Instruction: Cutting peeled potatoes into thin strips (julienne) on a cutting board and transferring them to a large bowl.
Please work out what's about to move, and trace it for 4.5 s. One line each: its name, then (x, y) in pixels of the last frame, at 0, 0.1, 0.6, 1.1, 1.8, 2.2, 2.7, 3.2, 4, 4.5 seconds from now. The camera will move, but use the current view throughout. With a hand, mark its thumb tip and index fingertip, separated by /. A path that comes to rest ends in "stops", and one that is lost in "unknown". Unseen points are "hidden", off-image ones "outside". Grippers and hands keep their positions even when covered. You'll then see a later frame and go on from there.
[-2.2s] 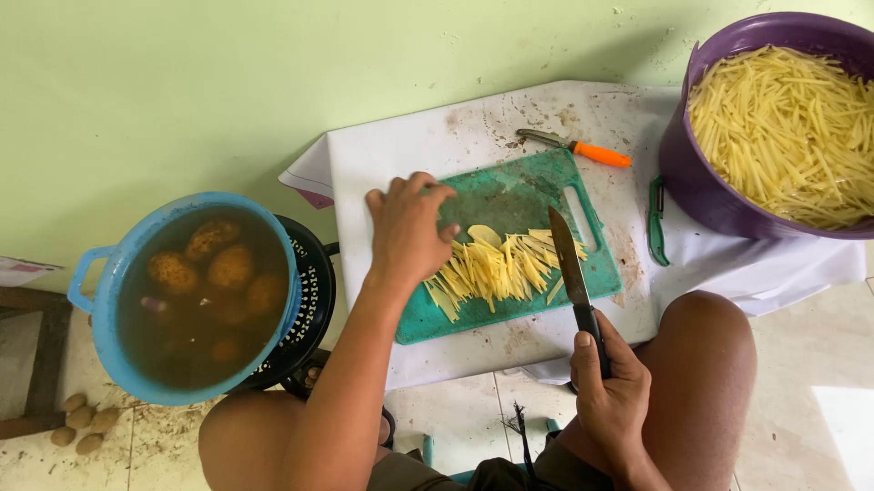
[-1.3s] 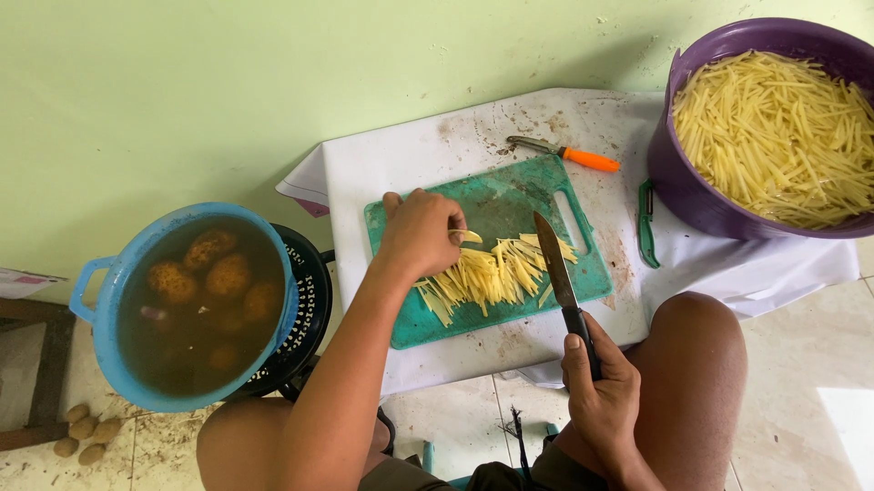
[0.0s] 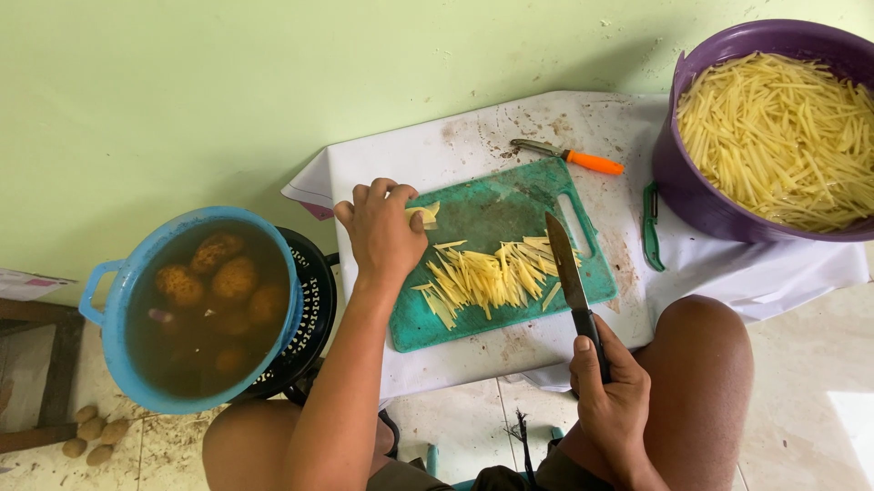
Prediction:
black-handled kitchen knife: (576, 297) (579, 298) (587, 296) (597, 294) (570, 299) (465, 357) (482, 318) (513, 304) (482, 330) (475, 338)
pile of julienned potato strips: (494, 277) (494, 277) (494, 277) (494, 277) (494, 277) (494, 277) (501, 270) (519, 263) stops
small potato slice: hidden hidden hidden hidden (455, 232) (430, 233) (415, 262) (397, 295) (414, 301) (425, 305)
left hand: (414, 218)/(413, 198) (442, 221)/(444, 204) (500, 251)/(497, 250) (503, 261)/(503, 250) (462, 232)/(457, 238) (437, 237)/(442, 223) (415, 269)/(414, 258) (406, 307)/(405, 285) (407, 323)/(412, 316) (414, 316)/(420, 309)
right hand: (581, 347)/(585, 317) (582, 348)/(587, 317) (589, 345)/(592, 315) (598, 344)/(599, 312) (575, 347)/(577, 316) (492, 392)/(483, 363) (507, 355)/(506, 327) (527, 344)/(532, 318) (503, 368)/(504, 339) (495, 379)/(495, 342)

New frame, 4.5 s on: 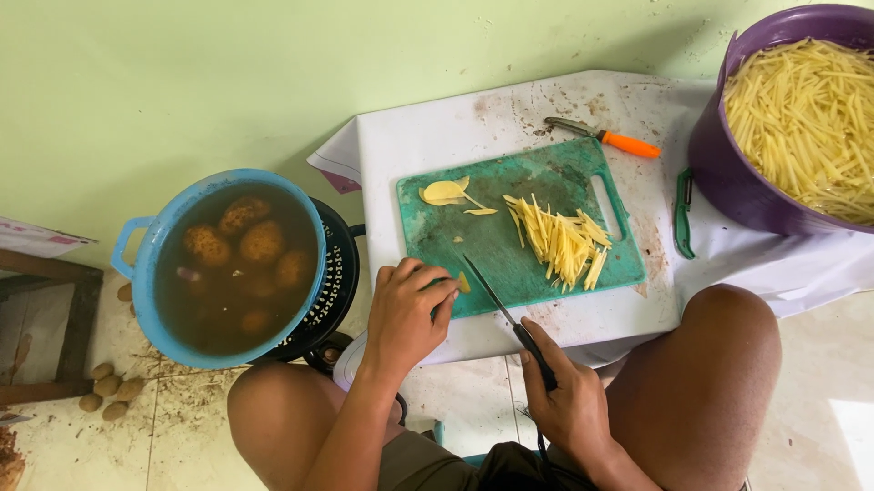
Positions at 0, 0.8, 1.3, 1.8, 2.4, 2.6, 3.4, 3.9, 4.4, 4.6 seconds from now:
black-handled kitchen knife: (509, 319) (496, 330) (505, 333) (494, 336) stops
right hand: (528, 360)/(530, 324) (516, 370)/(510, 328) (527, 379)/(523, 339) (514, 374)/(511, 335) (517, 380)/(511, 340) (513, 375)/(507, 335) (511, 376)/(506, 336) (518, 380)/(514, 340) (507, 369)/(504, 330) (514, 379)/(509, 339)

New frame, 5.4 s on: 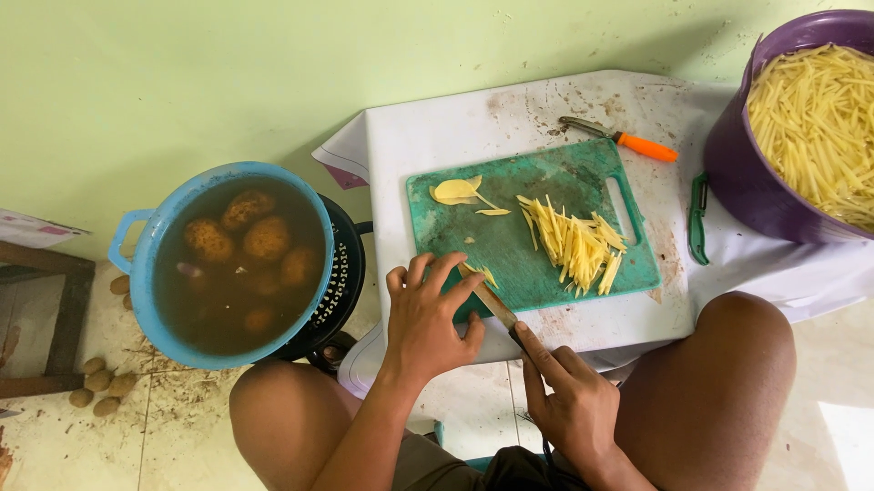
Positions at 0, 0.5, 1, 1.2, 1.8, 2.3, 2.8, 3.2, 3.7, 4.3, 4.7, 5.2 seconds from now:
black-handled kitchen knife: (508, 321) (513, 321) (509, 325) (547, 303) (539, 304) (557, 299) (557, 300) (540, 312) (514, 330) (502, 336) stops
broad thin potato slice: (455, 191) (455, 191) (455, 191) (455, 191) (469, 190) (468, 196) (463, 211) (472, 268) (475, 295) (477, 302) stops
left hand: (472, 315)/(481, 277) (462, 310)/(472, 262) (436, 272)/(440, 235) (439, 238)/(436, 220) (448, 201)/(463, 182) (447, 194)/(458, 195) (446, 219)/(464, 219) (457, 275)/(453, 269) (462, 308)/(463, 305) (458, 316)/(466, 298) stops
right hand: (535, 357)/(524, 323) (540, 368)/(535, 332) (530, 367)/(527, 334) (563, 345)/(566, 312) (554, 344)/(555, 311) (570, 341)/(574, 306) (571, 342)/(574, 310) (554, 353)/(557, 318) (533, 377)/(535, 331) (527, 381)/(515, 340) stops

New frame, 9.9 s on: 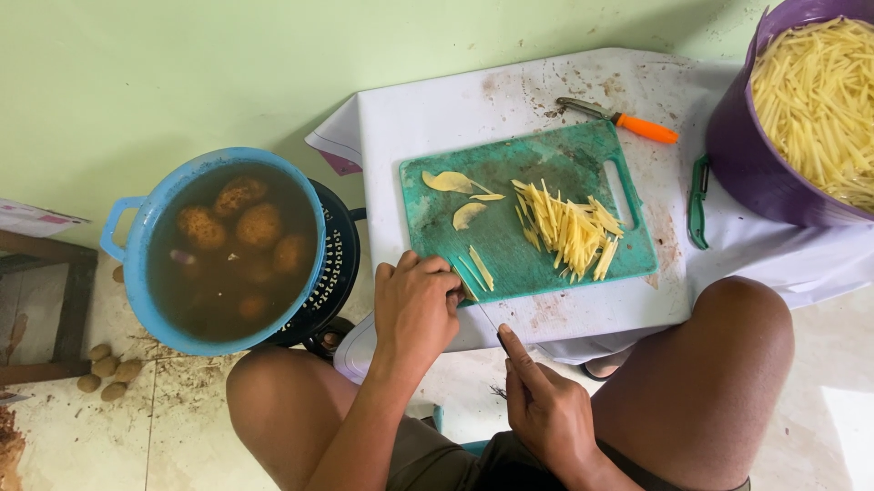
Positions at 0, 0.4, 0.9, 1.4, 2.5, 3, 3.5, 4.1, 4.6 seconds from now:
black-handled kitchen knife: (493, 325) (498, 329) (498, 324) (528, 305) (487, 319) (501, 316) (489, 321) (498, 317) (485, 320)
right hand: (518, 372)/(508, 327) (521, 373)/(512, 331) (520, 370)/(512, 327) (545, 353)/(543, 312) (511, 359)/(502, 314) (522, 361)/(515, 324) (515, 367)/(505, 323) (521, 366)/(514, 324) (509, 361)/(499, 317)

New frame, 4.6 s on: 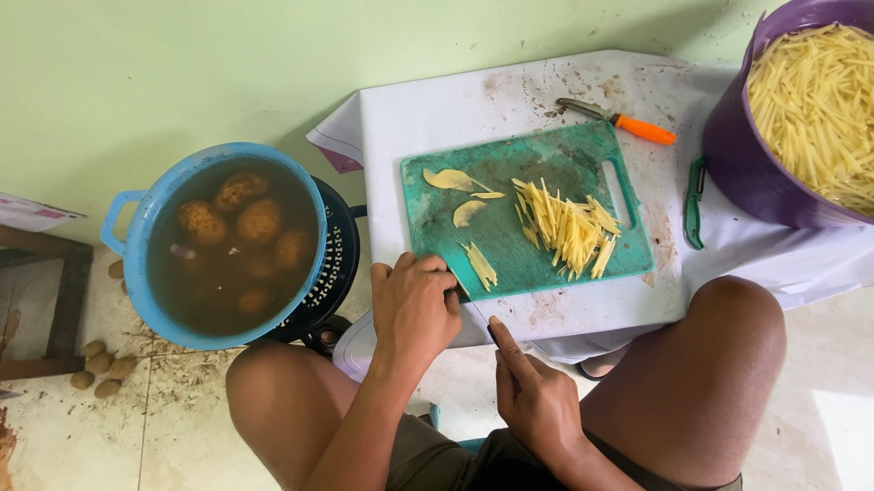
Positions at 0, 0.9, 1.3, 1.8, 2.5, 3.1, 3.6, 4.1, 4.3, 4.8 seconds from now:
black-handled kitchen knife: (485, 321) (487, 324) (484, 321) (511, 321) (497, 317) (569, 284) (568, 284) (570, 286) (560, 291) (515, 307)
crescent-shaped potato slice: (467, 211) (467, 211) (467, 211) (467, 211) (467, 211) (467, 211) (473, 212) (478, 212) (471, 226) (463, 265)
small bunch of potato strips: (479, 266) (479, 266) (479, 266) (480, 263) (479, 262) (525, 235) stops
left hand: (443, 293)/(449, 290) (444, 294)/(449, 286) (442, 293)/(447, 285) (448, 286)/(448, 283) (438, 278)/(445, 257) (444, 255)/(444, 242) (466, 230)/(470, 217) (465, 234)/(467, 222) (462, 238)/(462, 236) (459, 275)/(453, 267)
right hand: (508, 361)/(499, 318) (511, 370)/(502, 328) (506, 362)/(497, 319) (532, 368)/(526, 327) (522, 354)/(507, 322) (578, 327)/(577, 294) (578, 331)/(579, 297) (579, 331)/(582, 296) (571, 334)/(572, 298) (531, 348)/(531, 316)

